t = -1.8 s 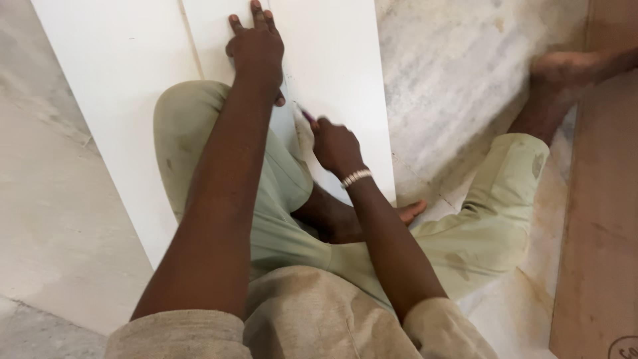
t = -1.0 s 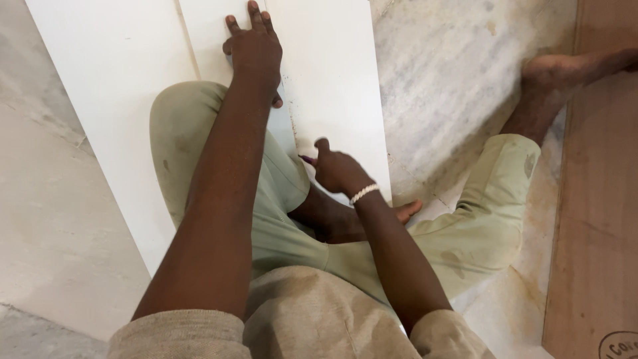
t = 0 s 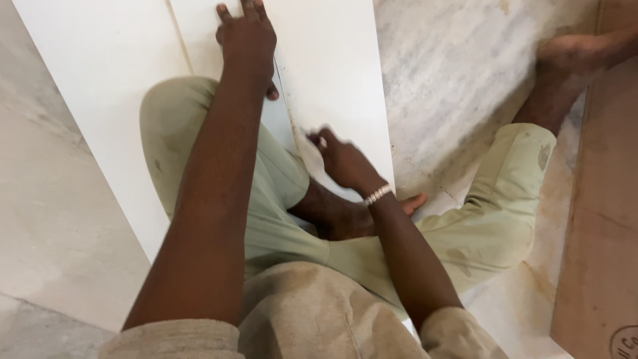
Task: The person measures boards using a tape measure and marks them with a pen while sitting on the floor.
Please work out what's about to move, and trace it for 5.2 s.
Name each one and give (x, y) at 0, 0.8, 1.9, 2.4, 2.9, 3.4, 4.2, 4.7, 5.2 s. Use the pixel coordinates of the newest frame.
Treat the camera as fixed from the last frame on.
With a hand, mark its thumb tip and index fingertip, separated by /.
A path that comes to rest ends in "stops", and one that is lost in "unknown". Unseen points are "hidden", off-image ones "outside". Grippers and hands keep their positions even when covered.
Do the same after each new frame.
purple utility knife: (315, 139) (323, 164) (327, 146) (398, 146) (426, 91) (284, 29) (321, 126) (327, 125) (339, 157)
left hand: (261, 98)/outside (258, 66)/outside (310, 83)/(291, 58) (258, 45)/(233, 15) (281, 133)/(261, 97) (286, 134)/(260, 94) (284, 145)/(264, 113) (302, 206)/(283, 179) (302, 206)/(286, 180)
right hand: (320, 153)/(317, 140) (323, 170)/(323, 160) (314, 159)/(325, 149) (388, 153)/(391, 143) (421, 103)/(423, 95) (292, 60)/(295, 40) (318, 148)/(324, 136) (326, 136)/(328, 135) (351, 129)/(356, 120)

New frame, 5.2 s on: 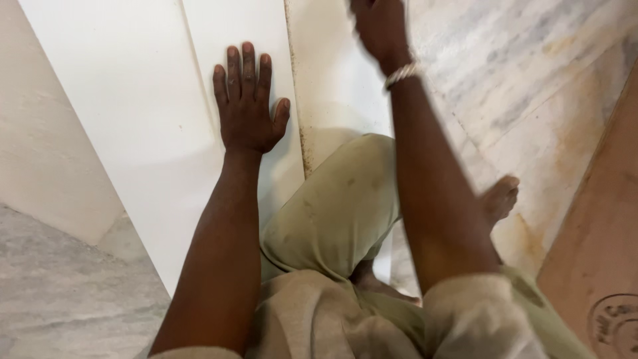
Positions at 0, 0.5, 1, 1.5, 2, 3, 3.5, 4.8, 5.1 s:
purple utility knife: (337, 38) (347, 84) (338, 49) (294, 14) (299, 72) (308, 10) outside outside (293, 26)
left hand: (283, 96)/(264, 52) (279, 71)/(262, 43) (277, 48)/(261, 4) (278, 45)/outside (277, 42)/outside (278, 45)/outside stops
right hand: outside (346, 103)/(347, 82) (338, 65)/(345, 38) (295, 30)/outside (302, 89)/(298, 57) (315, 24)/(309, 10) outside outside/(292, 20) (298, 26)/(303, 45)

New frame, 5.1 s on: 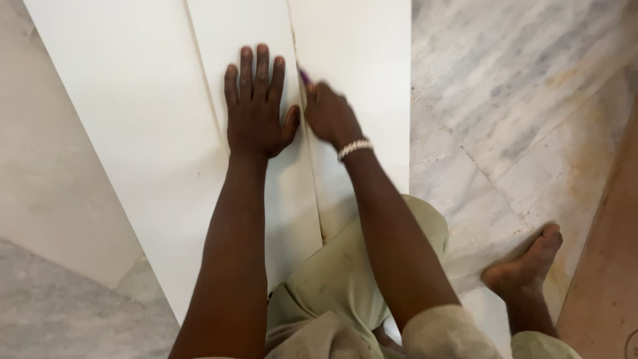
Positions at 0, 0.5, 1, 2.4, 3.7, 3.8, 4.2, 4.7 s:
purple utility knife: (306, 80) (326, 174) (304, 65) (312, 114) (320, 173) (319, 181) (329, 174) (322, 138)
left hand: (296, 102)/(278, 54) (296, 100)/(280, 53) (293, 103)/(276, 53) (297, 102)/(279, 54) (296, 108)/(279, 60) (295, 104)/(279, 59) (302, 182)/(287, 150) (305, 180)/(289, 147)
right hand: (311, 80)/(315, 95) (334, 169)/(340, 179) (307, 72)/(311, 90) (315, 123)/(323, 132) (323, 184)/(331, 189) (324, 192)/(331, 195) (329, 190)/(337, 189) (319, 154)/(325, 135)

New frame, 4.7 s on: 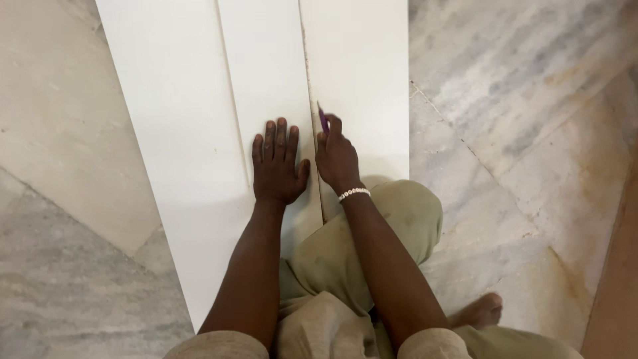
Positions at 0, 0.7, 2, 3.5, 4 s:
purple utility knife: (324, 122) (319, 97) (325, 143) (332, 283) (326, 243)
left hand: (305, 158)/(293, 126) (300, 145)/(292, 118) (305, 148)/(292, 118) (312, 194)/(297, 167) (312, 195)/(296, 168)
right hand: (320, 135)/(327, 120) (318, 107)/(327, 110) (325, 153)/(331, 155) (333, 291)/(339, 295) (327, 252)/(333, 255)

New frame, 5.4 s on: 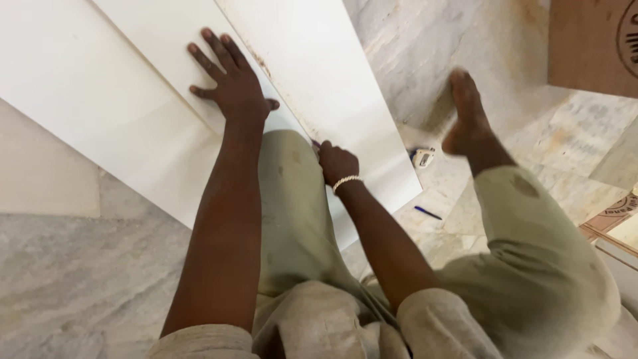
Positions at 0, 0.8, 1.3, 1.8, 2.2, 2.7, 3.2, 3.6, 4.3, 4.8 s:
purple utility knife: (317, 147) (322, 141) (338, 128) (334, 120) (327, 135) stops
left hand: (281, 102)/(220, 32) (281, 101)/(221, 26) (281, 113)/(228, 49) (333, 162)/(310, 148) (348, 183)/(323, 171) (343, 211)/(323, 194) (337, 214)/(320, 191) (321, 211)/(315, 191) (325, 211)/(317, 191) (319, 188)/(309, 181)
right hand: (321, 154)/(328, 153) (323, 150)/(329, 152) (340, 132)/(345, 122) (337, 128)/(343, 118) (322, 153)/(335, 130) (332, 146)/(336, 129) stops

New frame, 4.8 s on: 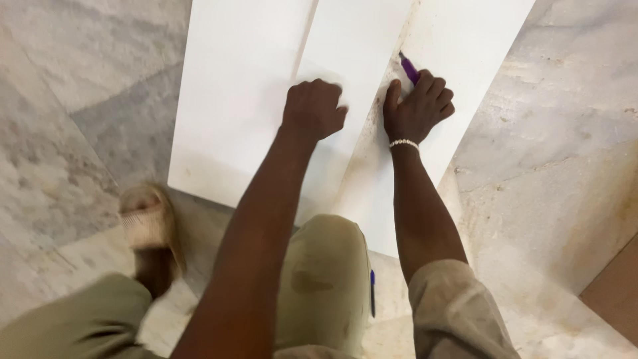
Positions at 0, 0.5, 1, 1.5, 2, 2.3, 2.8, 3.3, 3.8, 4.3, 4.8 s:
purple utility knife: (410, 70) (404, 79) (381, 100) (355, 167) (355, 163) (355, 167) (360, 163) (354, 172) (335, 227) (356, 178) (330, 245)
left hand: (338, 111)/(334, 100) (363, 80)/(366, 41) (369, 80)/(369, 42) (370, 84)/(371, 45) (372, 83)/(372, 43) (373, 84)/(373, 42) (372, 86)/(371, 44) (371, 89)/(368, 48) (375, 92)/(369, 51) (373, 92)/(369, 49) (372, 88)/(369, 45)
right hand: (395, 81)/(419, 75) (404, 85)/(416, 77) (378, 113)/(382, 121) (352, 178)/(358, 182) (355, 173)/(358, 177) (353, 174)/(358, 179) (354, 171)/(359, 176) (353, 178)/(353, 187) (334, 236)/(336, 245) (353, 187)/(358, 192) (329, 252)/(332, 257)

